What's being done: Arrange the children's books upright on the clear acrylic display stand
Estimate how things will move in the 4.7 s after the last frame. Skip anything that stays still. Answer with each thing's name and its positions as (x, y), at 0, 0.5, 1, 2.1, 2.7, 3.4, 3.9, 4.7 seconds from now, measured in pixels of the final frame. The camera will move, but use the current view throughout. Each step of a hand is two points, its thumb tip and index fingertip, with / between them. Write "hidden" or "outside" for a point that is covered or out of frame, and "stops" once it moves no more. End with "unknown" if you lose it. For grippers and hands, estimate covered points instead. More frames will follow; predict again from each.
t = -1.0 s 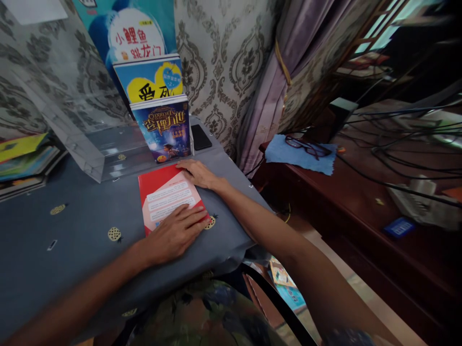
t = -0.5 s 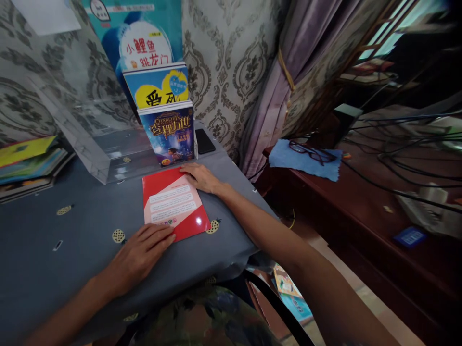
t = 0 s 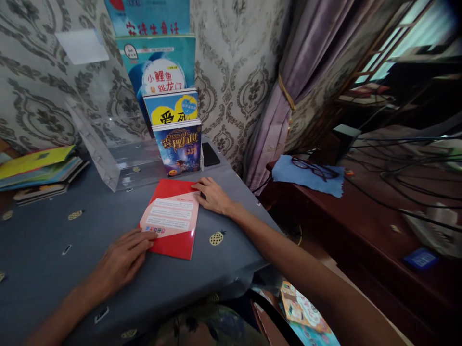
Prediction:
red children's picture book: (170, 216) (170, 209) (168, 199) stops
left hand: (145, 249)/(156, 244) (153, 224)/(156, 211) (195, 216)/(192, 205) (196, 207)/(196, 205) (196, 208)/(196, 205) (197, 211)/(197, 205) (201, 217)/(206, 210) (201, 217)/(206, 212)
right hand: (195, 194)/(191, 187) (204, 211)/(202, 205) (207, 196)/(196, 191) (209, 195)/(199, 192) (210, 195)/(200, 192) (210, 199)/(199, 198) (209, 201)/(200, 201) (208, 206)/(201, 207)

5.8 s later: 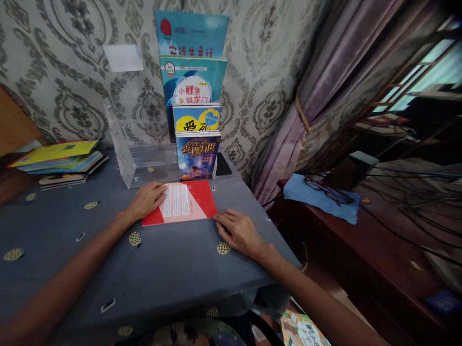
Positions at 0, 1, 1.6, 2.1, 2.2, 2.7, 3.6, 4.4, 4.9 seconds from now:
red children's picture book: (180, 202) (176, 218) (188, 234) stops
left hand: (166, 195)/(169, 190) (164, 205)/(153, 206) (188, 212)/(188, 214) (198, 201)/(200, 199) (196, 200)/(198, 199) (167, 204)/(170, 201) (164, 206)/(166, 200) stops
right hand: (217, 222)/(215, 225) (217, 213)/(213, 209) (208, 203)/(201, 189) (209, 203)/(204, 183) (208, 203)/(204, 185) (208, 203)/(204, 188) (209, 206)/(202, 193) (218, 229)/(206, 218) (229, 261)/(214, 249)

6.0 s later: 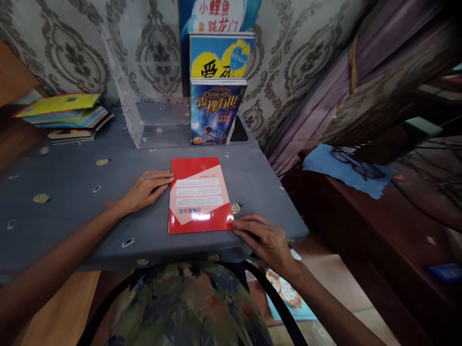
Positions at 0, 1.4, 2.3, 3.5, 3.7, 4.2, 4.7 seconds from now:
red children's picture book: (199, 193) (199, 193) (199, 193) (199, 202) (201, 222) (201, 212) (200, 146)
left hand: (167, 185)/(177, 179) (190, 241)/(207, 234) (226, 242)/(240, 233) (163, 209)/(180, 196) (159, 242)/(177, 214) (159, 208)/(173, 197) (171, 149)/(178, 148)
right hand: (237, 228)/(229, 225) (238, 229)/(230, 226) (242, 235)/(232, 228) (229, 248)/(225, 230) (241, 262)/(229, 253) (257, 230)/(248, 218) (228, 158)/(222, 158)

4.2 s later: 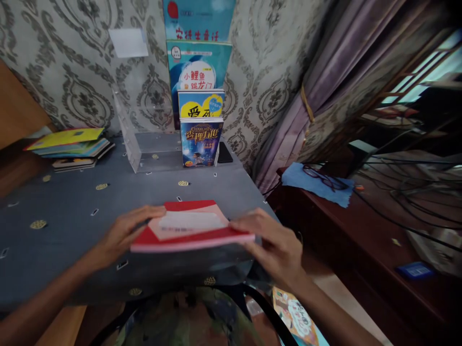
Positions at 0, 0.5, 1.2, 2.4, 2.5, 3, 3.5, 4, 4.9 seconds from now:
red children's picture book: (191, 225) (190, 169) (189, 204) stops
left hand: (154, 225)/(167, 215) (166, 173)/(171, 172) (173, 196)/(166, 193) (167, 190)/(170, 180) (167, 190)/(170, 180) (169, 189)/(173, 180) (188, 185)/(193, 178) (197, 183)/(202, 177) (197, 184)/(203, 177)
right hand: (235, 235)/(227, 226) (212, 178)/(208, 179) (206, 195)/(206, 196) (201, 185)/(198, 181) (201, 185)/(198, 181) (201, 185)/(197, 180) (201, 185)/(197, 181) (201, 185)/(199, 176) (203, 184)/(202, 178)

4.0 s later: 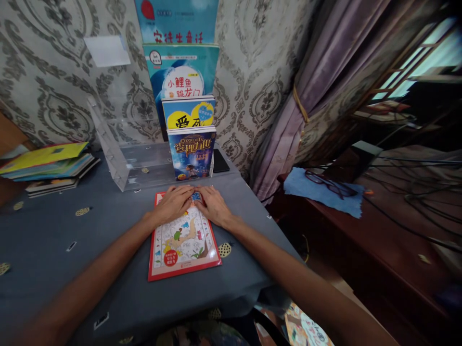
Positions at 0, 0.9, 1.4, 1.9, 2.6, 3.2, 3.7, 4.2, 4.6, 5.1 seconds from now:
left hand: (190, 200)/(196, 191) (191, 200)/(197, 191) (192, 199)/(201, 191) (193, 196)/(202, 191) (191, 197)/(196, 193) (190, 197)/(196, 193) (190, 197)/(195, 193) (190, 197)/(195, 194) (169, 200)/(178, 195) (151, 208)/(156, 199)
right hand: (195, 201)/(193, 191) (197, 201)/(196, 193) (201, 197)/(200, 179) (201, 198)/(198, 186) (200, 199)/(196, 198) (207, 221)/(199, 218) (221, 260)/(207, 252) (227, 276)/(212, 269) stops

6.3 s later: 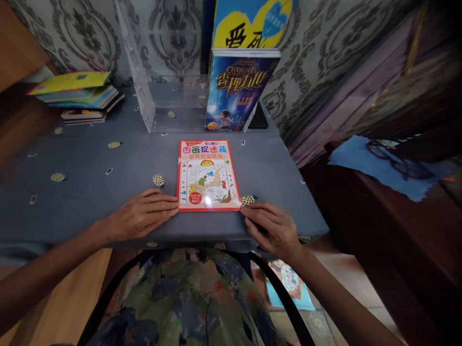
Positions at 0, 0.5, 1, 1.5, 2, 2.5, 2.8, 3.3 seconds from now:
left hand: (163, 216)/(184, 214) (170, 217)/(194, 212) (213, 220)/(230, 218) (233, 218)/(246, 213) (240, 218)/(243, 218) (199, 184)/(201, 168) (191, 174)/(188, 158) (198, 163)/(195, 154)
right hand: (248, 220)/(235, 210) (248, 220)/(237, 211) (248, 223)/(240, 218) (248, 224)/(240, 219) (248, 220)/(242, 222) (243, 202)/(235, 198) (213, 187)/(214, 167) (216, 181)/(219, 159)

